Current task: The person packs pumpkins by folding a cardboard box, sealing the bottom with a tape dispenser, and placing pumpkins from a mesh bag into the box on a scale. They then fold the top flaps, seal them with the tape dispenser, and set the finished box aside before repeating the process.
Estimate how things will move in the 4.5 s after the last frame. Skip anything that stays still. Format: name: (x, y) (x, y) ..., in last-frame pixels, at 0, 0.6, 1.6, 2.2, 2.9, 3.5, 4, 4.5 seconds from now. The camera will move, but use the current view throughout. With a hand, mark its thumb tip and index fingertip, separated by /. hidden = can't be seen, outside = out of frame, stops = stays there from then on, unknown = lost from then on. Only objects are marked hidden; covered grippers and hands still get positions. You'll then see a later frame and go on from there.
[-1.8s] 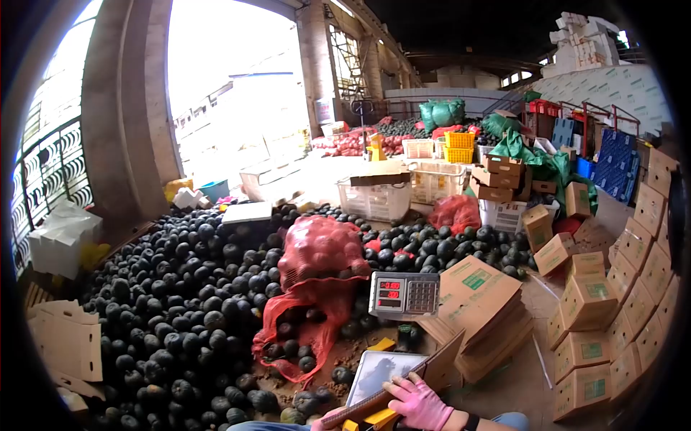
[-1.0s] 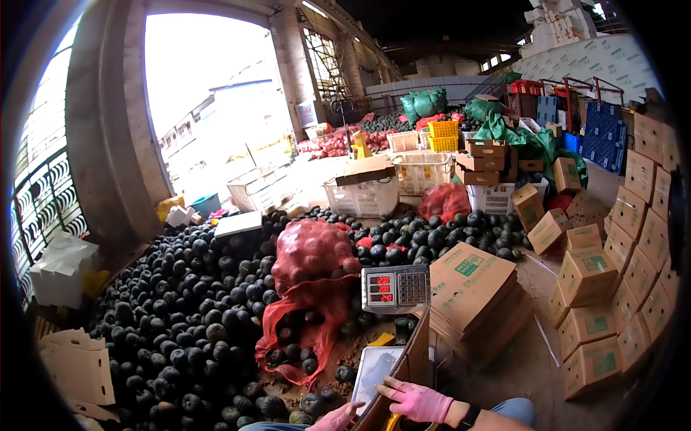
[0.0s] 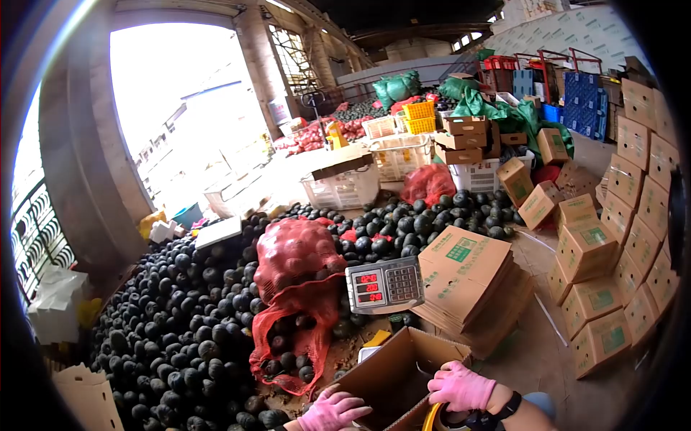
brown cardboard box: (397, 379) (380, 370) (384, 399) (386, 377) (359, 390) (353, 385) (363, 383) (385, 379)
yellow tape dispenser: (443, 419) hidden (389, 341) (410, 342) (384, 374) (347, 375) (351, 374) (430, 362)
left hand: (358, 426)/(368, 402) (424, 369)/(421, 365) (379, 415)/(371, 390) (355, 367)/(339, 364) (363, 364)/(370, 371) (330, 380)/(336, 385) (335, 390)/(321, 360) (366, 400)/(350, 358)
right hand: (440, 404)/(434, 402) (413, 418)/(414, 415) (390, 348)/(391, 339) (430, 345)/(426, 323) (416, 369)/(387, 366) (378, 371)/(354, 371) (383, 370)/(360, 369) (462, 353)/(436, 358)

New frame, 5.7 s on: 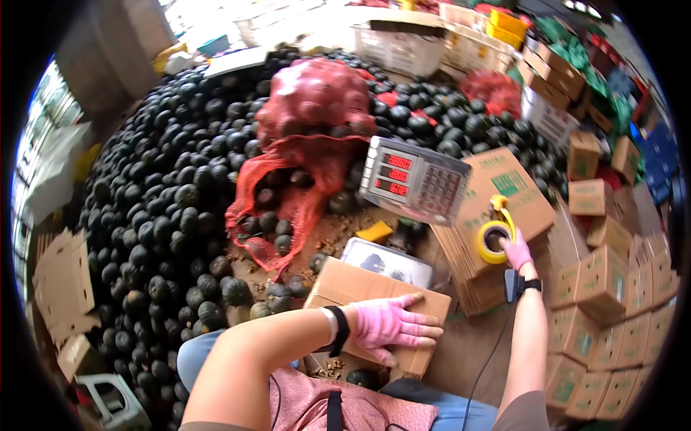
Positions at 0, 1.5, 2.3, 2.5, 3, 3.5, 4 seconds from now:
brown cardboard box: (373, 315) (374, 318) (356, 295) stops
dark green pumpkin: hidden (192, 372) (192, 372) (192, 372) (210, 357) (210, 359) (193, 325)
left hand: (388, 365)/(435, 340) (267, 284)/(303, 271) unknown
right hand: (502, 244)/(514, 230) (476, 289)/(465, 280) (550, 406)/(583, 319) unknown

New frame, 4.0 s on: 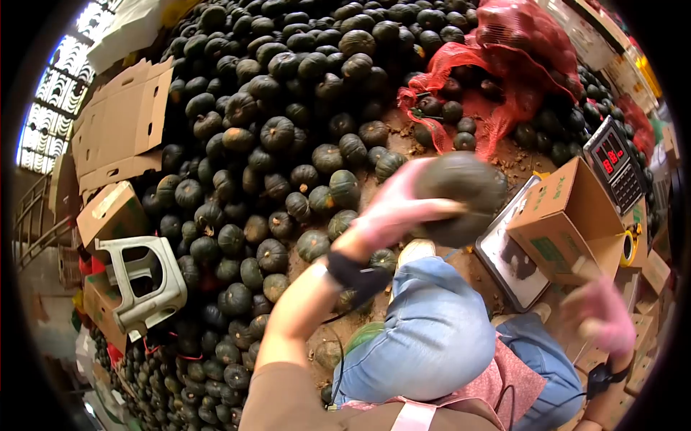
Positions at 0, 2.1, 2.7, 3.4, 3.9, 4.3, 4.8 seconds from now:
dark green pumpkin: (459, 199) (544, 270) hidden hidden hidden hidden hidden
dark green pumpkin: (344, 189) (360, 181) (585, 214) (572, 251) hidden hidden hidden
left hand: (458, 208)/(457, 166) (355, 177)/(351, 167) (585, 184)/(582, 185) (562, 259)/(572, 233) (541, 262)/(540, 261) (427, 205)/(415, 186) (313, 276)/(292, 277)
right hand: (577, 323)/(582, 257) (561, 267)/(546, 250) (548, 259)/(543, 252) (564, 259)/(566, 225) (555, 271)/(545, 258) (560, 275)/(553, 265) (568, 278)/(565, 273)

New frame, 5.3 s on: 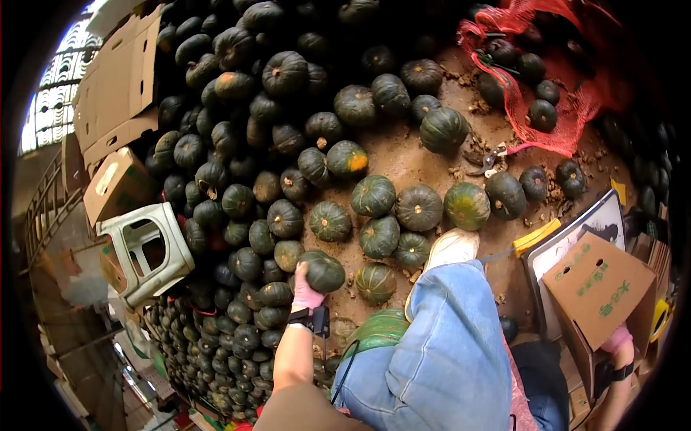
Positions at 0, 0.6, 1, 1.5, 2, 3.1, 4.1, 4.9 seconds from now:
dark green pumpkin: (322, 272) (627, 253) (638, 337) (613, 338) hidden hidden (601, 336) (601, 336)
dark green pumpkin: (285, 219) (285, 219) (285, 219) (285, 219) (285, 219) (285, 219) hidden (632, 327)
left hand: (302, 260)/(313, 250) (553, 182)/(575, 183) unknown
right hand: (589, 330)/(591, 316) (589, 344)/(595, 310) (635, 349)/(649, 315) (609, 346)/(623, 323) (593, 293)/(594, 275) unknown

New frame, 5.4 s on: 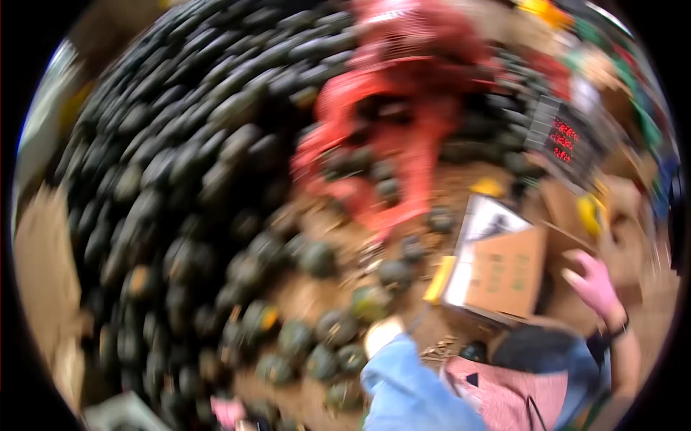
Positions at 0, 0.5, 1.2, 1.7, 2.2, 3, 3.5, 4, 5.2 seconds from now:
dark green pumpkin: (539, 281) (529, 286) (529, 286) (529, 286) (529, 286) (555, 264) (387, 316) (353, 343) (353, 343)
dark green pumpkin: (247, 388) (278, 357) (399, 315) (391, 299) (384, 304) stops
dark green pumpkin: (238, 334) (238, 334) (238, 334) (238, 334) (237, 333) (235, 331) (254, 346) (428, 309) (529, 293)
left hand: (234, 396)/(213, 394) (275, 362)/(275, 350) (352, 354)/(343, 341) (350, 321)/(332, 306) (314, 338)/(292, 319) (239, 321)/(213, 329) (235, 355)/(235, 345) (312, 331)/(290, 315) unknown
right hand: (567, 272)/(566, 258) (458, 367)/(453, 330) (400, 313)/(406, 295) (389, 310)/(405, 294) (526, 342)/(520, 325) (559, 272)/(563, 232) (377, 328)/(371, 291) (424, 338)/(422, 278) unknown

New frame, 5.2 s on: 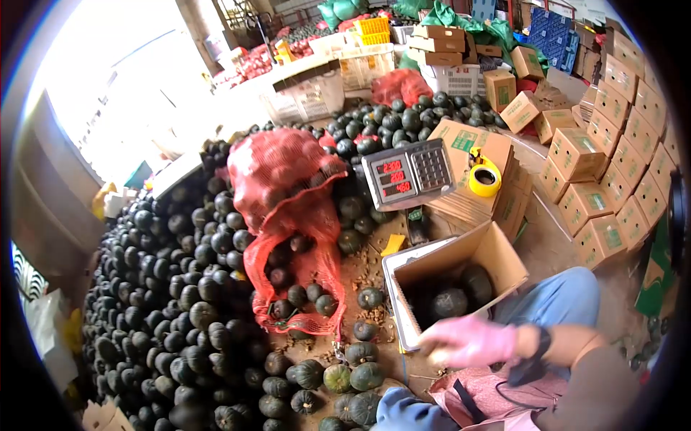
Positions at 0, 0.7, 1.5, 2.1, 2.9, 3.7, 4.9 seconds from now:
dark green pumpkin: (450, 304) (450, 304) (450, 304) (437, 312) (441, 306) stops
small dark green pumpkin: hidden (477, 257) (450, 261) hidden hidden (447, 275) (457, 273)

